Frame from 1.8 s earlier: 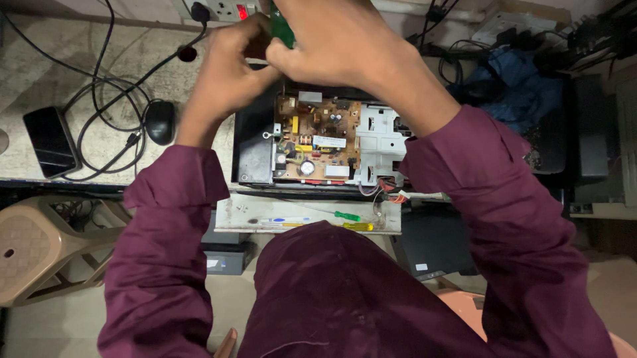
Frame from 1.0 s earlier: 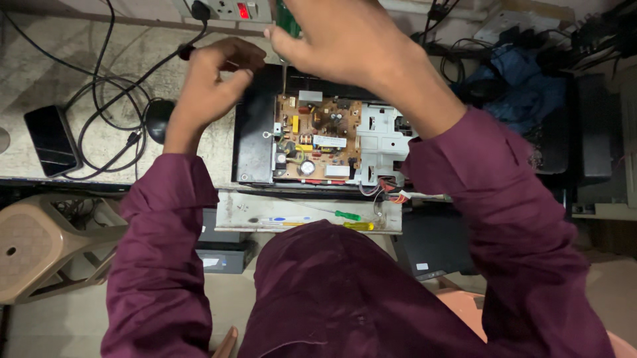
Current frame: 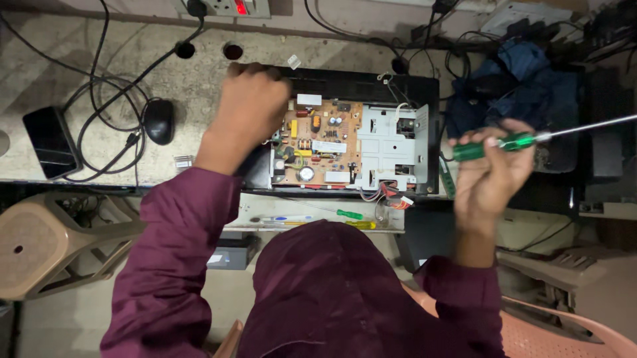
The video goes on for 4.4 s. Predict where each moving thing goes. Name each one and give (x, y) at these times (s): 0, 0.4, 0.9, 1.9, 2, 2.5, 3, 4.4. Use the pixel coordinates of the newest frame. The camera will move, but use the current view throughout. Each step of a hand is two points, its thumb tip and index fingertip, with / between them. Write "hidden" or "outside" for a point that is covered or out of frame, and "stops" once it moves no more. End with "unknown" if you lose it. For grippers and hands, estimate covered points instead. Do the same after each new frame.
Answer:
large green-handled screwdriver: (539, 137) (502, 153) (507, 158) (502, 157) (503, 157) (505, 157) (500, 148) (549, 206)
white sliding tool tray: (311, 214) (311, 214) (311, 214) (311, 214) (311, 214) (313, 205) (314, 199) hidden
left hand: (280, 107)/(276, 98) (290, 110)/(282, 95) (268, 130)/(260, 121) (242, 209)/(239, 206) (242, 208)/(239, 205) (244, 205)/(238, 204) (240, 203)/(236, 202) (236, 202)/(233, 202)
right hand: (488, 137)/(508, 122) (464, 150)/(478, 137) (466, 152)/(484, 141) (460, 150)/(478, 141) (460, 150)/(479, 141) (460, 151)/(479, 141) (457, 146)/(476, 138) (541, 188)/(521, 195)

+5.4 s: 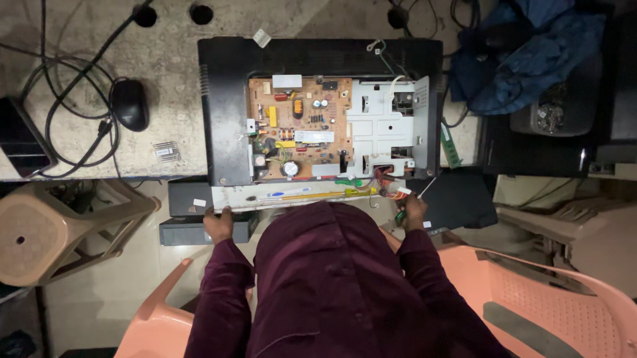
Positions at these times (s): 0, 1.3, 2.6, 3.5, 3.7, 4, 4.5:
large green-handled screwdriver: (416, 200) (412, 210) (329, 190) stops
white sliding tool tray: (311, 194) (307, 197) (304, 195) (300, 196) (301, 196) (300, 195) (292, 195)
right hand: (410, 181)/(405, 186) (406, 212)/(414, 205) (328, 187)/(332, 157) (328, 176)/(329, 160) stops

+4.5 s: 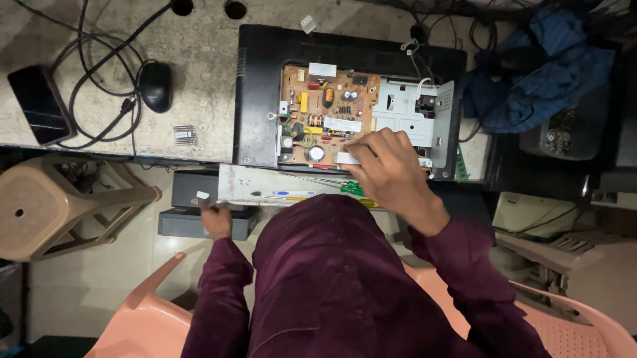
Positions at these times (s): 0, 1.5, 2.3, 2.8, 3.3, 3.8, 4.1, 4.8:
left hand: (223, 198)/(209, 192) (257, 111)/(265, 98) (258, 118)/(267, 100) (253, 113)/(262, 99) (277, 108)/(276, 106) (303, 95)/(304, 90) (293, 93)/(286, 91) (282, 121)/(278, 118)
right hand: (346, 169)/(351, 152) (344, 173)/(352, 160) (342, 171)/(352, 158) (345, 170)/(353, 156) (346, 171)/(350, 151) (341, 169)/(347, 151) (343, 171)/(347, 154) (375, 204)/(375, 197)

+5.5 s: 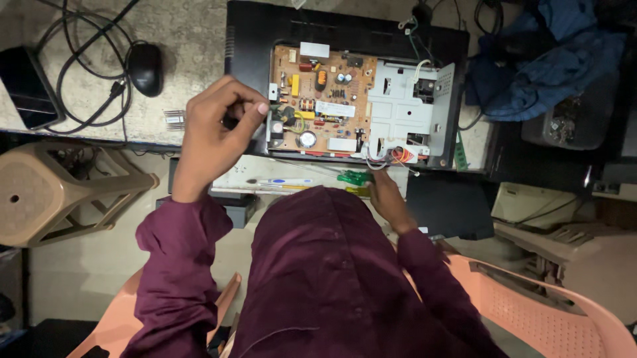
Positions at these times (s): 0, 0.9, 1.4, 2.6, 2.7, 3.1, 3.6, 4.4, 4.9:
large green-handled screwdriver: (340, 173) (256, 185) (244, 177) (244, 142) (270, 139) (428, 78) (441, 36) (428, 24) (429, 27)
left hand: (264, 104)/(258, 104) (252, 94)/(251, 97) (252, 96)/(250, 99) (249, 97)/(246, 102) (250, 98)/(248, 102) (254, 99)/(251, 102) (257, 99)/(254, 98) stops
right hand: (369, 182)/(367, 166) (327, 144)/(341, 125) (289, 149)/(301, 131) (280, 101)/(299, 82) (351, 80)/(370, 68) (553, 85)/(534, 91) (500, 105)/(489, 99) (491, 103)/(482, 101) (489, 104)/(481, 106)

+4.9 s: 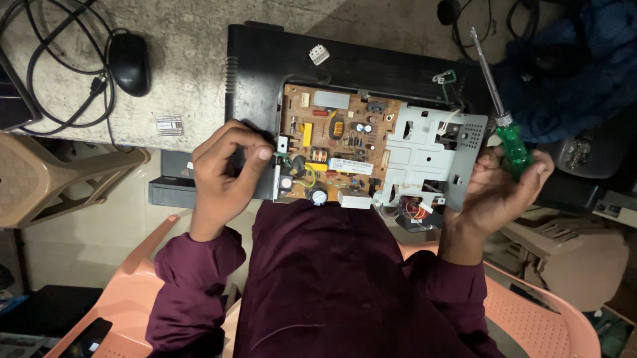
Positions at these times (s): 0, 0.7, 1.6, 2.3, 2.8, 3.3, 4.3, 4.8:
large green-handled screwdriver: (504, 120) (488, 127) (486, 146) (483, 148) (481, 149) (490, 109) (381, 186) (357, 172)
brown circuit board: (335, 145) (339, 124) (337, 131) (336, 134) (336, 137) (337, 124) (337, 152) (337, 152)
black monitor with open back: (358, 122) (358, 114) (357, 115) (356, 117) (357, 119) (361, 103) (362, 141) (362, 141)
left hand: (268, 147)/(262, 147) (266, 151)/(255, 155) (269, 145)/(257, 156) (270, 140)/(257, 155) (268, 142)/(256, 153) (256, 140)/(248, 145) (254, 169)/(246, 174) (252, 168)/(247, 174)
right hand: (538, 164)/(528, 162) (532, 160)/(517, 154) (524, 173)/(515, 155) (527, 175)/(515, 159) (527, 175)/(517, 164) (534, 141)/(524, 137) (413, 186)/(410, 185) (372, 183)/(377, 177)

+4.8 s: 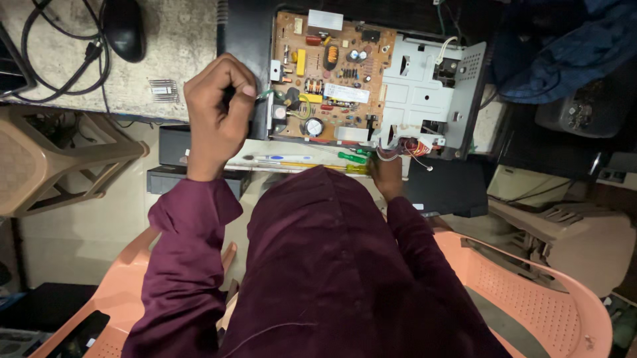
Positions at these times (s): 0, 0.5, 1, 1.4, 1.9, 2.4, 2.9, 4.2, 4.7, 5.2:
left hand: (246, 87)/(241, 93) (247, 85)/(238, 93) (250, 87)/(241, 95) (249, 87)/(242, 95) (275, 98)/(262, 81) (318, 143)/(306, 121) stops
right hand: (368, 159)/(373, 152) (368, 192)/(373, 191) (387, 79)/(397, 63) (379, 88)/(395, 66) (377, 84)/(394, 66) (377, 79)/(396, 74) (378, 79)/(398, 75) (378, 89)/(408, 86) (378, 91)/(407, 90) (376, 91)/(405, 96)

